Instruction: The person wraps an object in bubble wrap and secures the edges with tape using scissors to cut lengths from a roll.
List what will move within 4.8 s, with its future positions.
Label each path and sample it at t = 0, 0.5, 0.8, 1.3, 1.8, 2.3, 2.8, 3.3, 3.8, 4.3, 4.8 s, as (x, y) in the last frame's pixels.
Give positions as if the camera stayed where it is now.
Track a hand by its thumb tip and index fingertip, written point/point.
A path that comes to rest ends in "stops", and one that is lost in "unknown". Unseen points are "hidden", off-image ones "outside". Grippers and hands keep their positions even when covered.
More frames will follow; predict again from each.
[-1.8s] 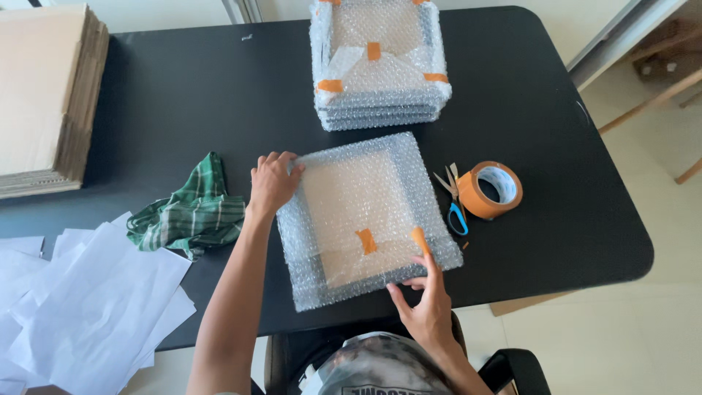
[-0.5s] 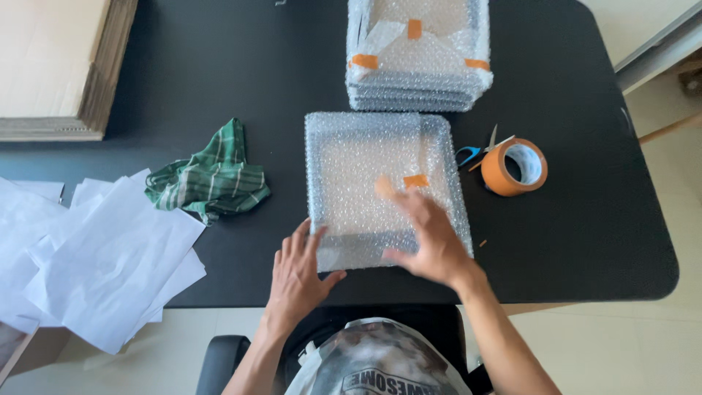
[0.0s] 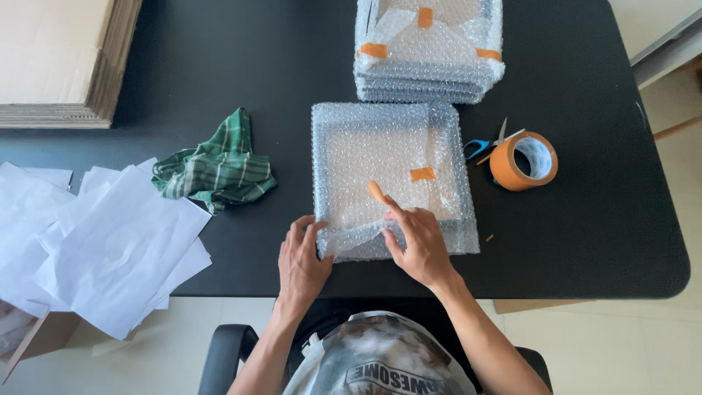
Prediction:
bubble-wrapped square frame: (393, 182) (393, 181) (394, 182) (392, 179) (390, 178) (386, 176) (384, 175) stops
strip of orange tape: (376, 191) (386, 195) (349, 230) (355, 227) (344, 248) (335, 218) (328, 196) (334, 234) (336, 224) stops
left hand: (325, 254)/(324, 227) (320, 262)/(332, 245) (324, 258)/(326, 244) (329, 265)/(332, 256) (326, 247)/(328, 240) (330, 247)/(330, 237) (329, 236)/(327, 230) (326, 232)/(324, 231) (327, 232)/(323, 229) stops
right hand: (385, 232)/(383, 197) (387, 236)/(391, 203) (362, 259)/(353, 236) (372, 251)/(359, 231) (350, 267)/(347, 246) (347, 247)/(339, 223) (340, 237)/(333, 204) (335, 231)/(340, 229) (330, 232)/(338, 226) (329, 238)/(335, 226) (333, 224)/(337, 221)

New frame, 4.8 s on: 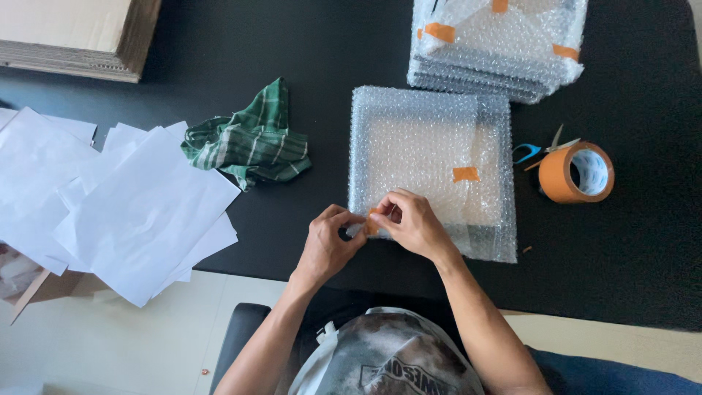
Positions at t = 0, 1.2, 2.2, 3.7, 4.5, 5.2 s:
orange tape roll: (576, 172) (576, 172) (576, 172) (524, 201) (514, 209) (521, 226)
strip of orange tape: (373, 222) (373, 221) (357, 216) stops
left hand: (370, 230)/(363, 221) (379, 238)/(393, 227) (458, 251)/(456, 251) (552, 216)/(561, 166) (534, 198)/(531, 191) (526, 194)/(523, 199)
right hand: (374, 218)/(378, 215) (423, 256)/(435, 233) (497, 264)/(490, 253) (545, 241)/(549, 229) (543, 246)/(545, 235) (550, 256)/(559, 251)

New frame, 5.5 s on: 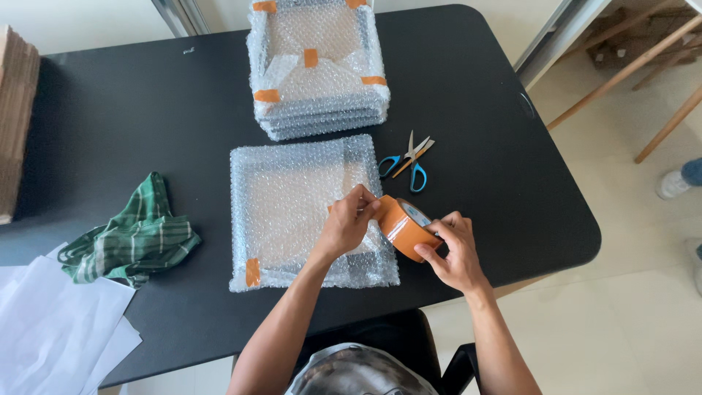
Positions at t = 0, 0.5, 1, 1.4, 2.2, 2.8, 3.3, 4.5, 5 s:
orange tape roll: (409, 229) (412, 230) (412, 225) (411, 222) (413, 218) (414, 220) (414, 218) (419, 203) (422, 203)
blue-handled scissors: (408, 158) (408, 158) (408, 158) (408, 158) (411, 158) (450, 159) (483, 204) (412, 266) (399, 238)
left hand: (378, 203)/(376, 206) (378, 202)/(375, 204) (375, 201)/(372, 201) (365, 199)/(369, 202) (394, 221)/(369, 201) (392, 222)/(368, 203) (380, 202)/(372, 200) (385, 199)/(380, 198) (386, 198)/(381, 197)
right hand: (413, 248)/(424, 241) (414, 243)/(424, 238) (414, 235)/(424, 229) (411, 232)/(420, 223) (418, 184)/(419, 177) (465, 189)/(468, 170) (501, 216)/(500, 209) (410, 281)/(392, 292) (400, 238)/(381, 264)

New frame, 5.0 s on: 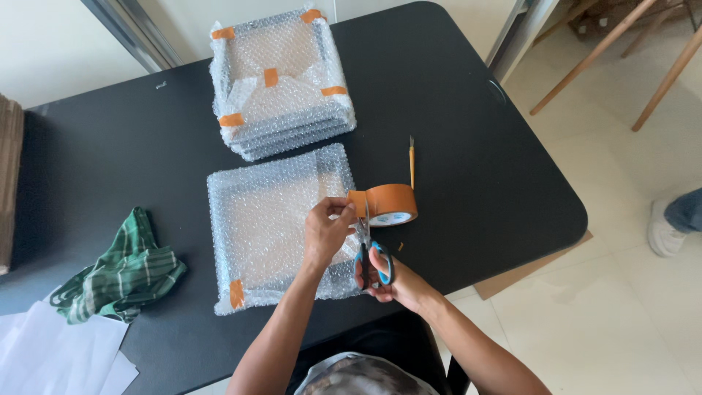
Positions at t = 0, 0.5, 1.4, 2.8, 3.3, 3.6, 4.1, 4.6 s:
orange tape roll: (392, 205) (391, 206) (388, 205) (384, 208) (380, 208) (375, 209) stops
blue-handled scissors: (369, 245) (364, 242) (360, 234) (450, 215) (437, 216) stops
strip of orange tape: hidden hidden (352, 205) (350, 207) (347, 208) (346, 206) (336, 203) (332, 196)
left hand: (352, 206)/(349, 205) (352, 204)/(350, 204) (350, 206)/(349, 205) (347, 204)/(347, 207) (345, 204)/(345, 208) (345, 205)/(347, 207) (338, 205)/(337, 205) (342, 204)/(333, 199)
right hand: (369, 244)/(357, 272) (360, 243)/(348, 271) (351, 237)/(351, 267) (442, 230)/(459, 248) (361, 225)/(364, 200) (357, 217)/(360, 207) (356, 217)/(361, 207) (346, 225)/(354, 192)

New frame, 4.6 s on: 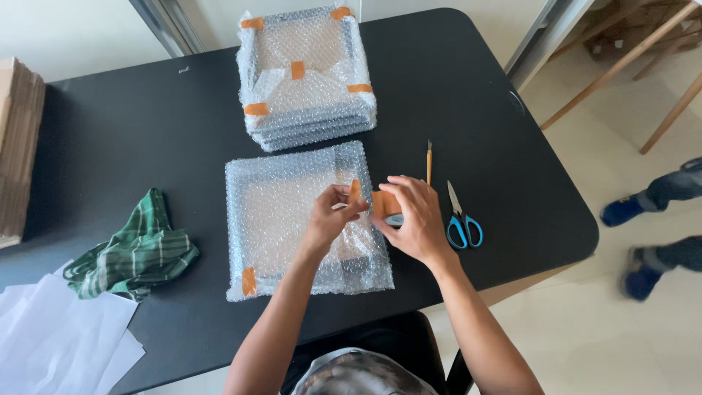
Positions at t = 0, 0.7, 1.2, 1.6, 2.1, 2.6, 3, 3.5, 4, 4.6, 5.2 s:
orange tape roll: (397, 205) (404, 208) (408, 216) (414, 223) (413, 226) (412, 228) (426, 181) (419, 182) stops
strip of orange tape: (355, 191) (367, 185) (378, 189) (383, 189) (383, 190) (378, 188) (355, 197) (371, 215) (391, 221) (382, 249) (378, 234)
left hand: (366, 200)/(356, 194) (383, 202)/(363, 185) (390, 210)/(375, 188) (392, 210)/(380, 187) (392, 212)/(381, 188) (386, 210)/(374, 186) (361, 206)/(355, 198) (372, 229)/(352, 181) (359, 292)/(365, 267) (362, 271)/(364, 268) (364, 262)/(362, 261)
right hand: (369, 220)/(379, 188) (394, 200)/(390, 195) (400, 207)/(393, 199) (400, 209)/(396, 200) (398, 211)/(395, 206) (394, 229)/(396, 189) (402, 197)/(403, 175) (370, 229)/(369, 209) (385, 245)/(390, 230) (383, 279)/(382, 253) (380, 262)/(378, 234)

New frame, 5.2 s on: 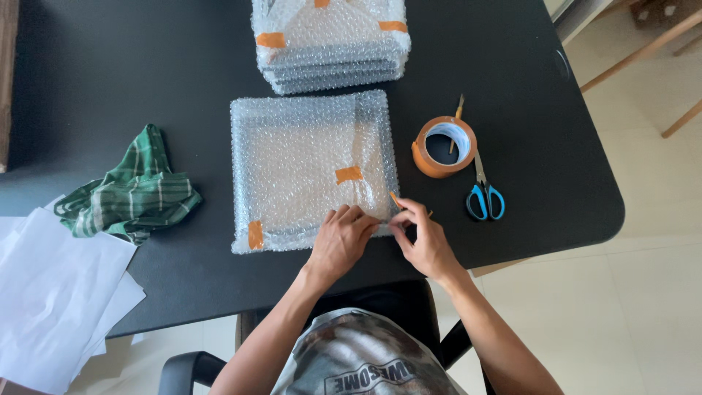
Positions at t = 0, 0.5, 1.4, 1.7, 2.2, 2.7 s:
bubble-wrapped square frame: (315, 171) (315, 170) (313, 172) (312, 172) (310, 172) (300, 197)
strip of orange tape: (395, 200) (394, 193) (385, 219) (384, 221) (379, 226) (355, 267)
left hand: (376, 227)/(374, 225) (374, 223)/(373, 222) (373, 223)/(372, 220) (372, 225)/(372, 220) (367, 233)/(365, 229) (343, 267)/(342, 267)
right hand: (393, 228)/(395, 200) (392, 214)/(395, 193) (385, 229)/(382, 213) (382, 213)/(382, 192) (376, 210)/(383, 194) (348, 181)/(355, 175)

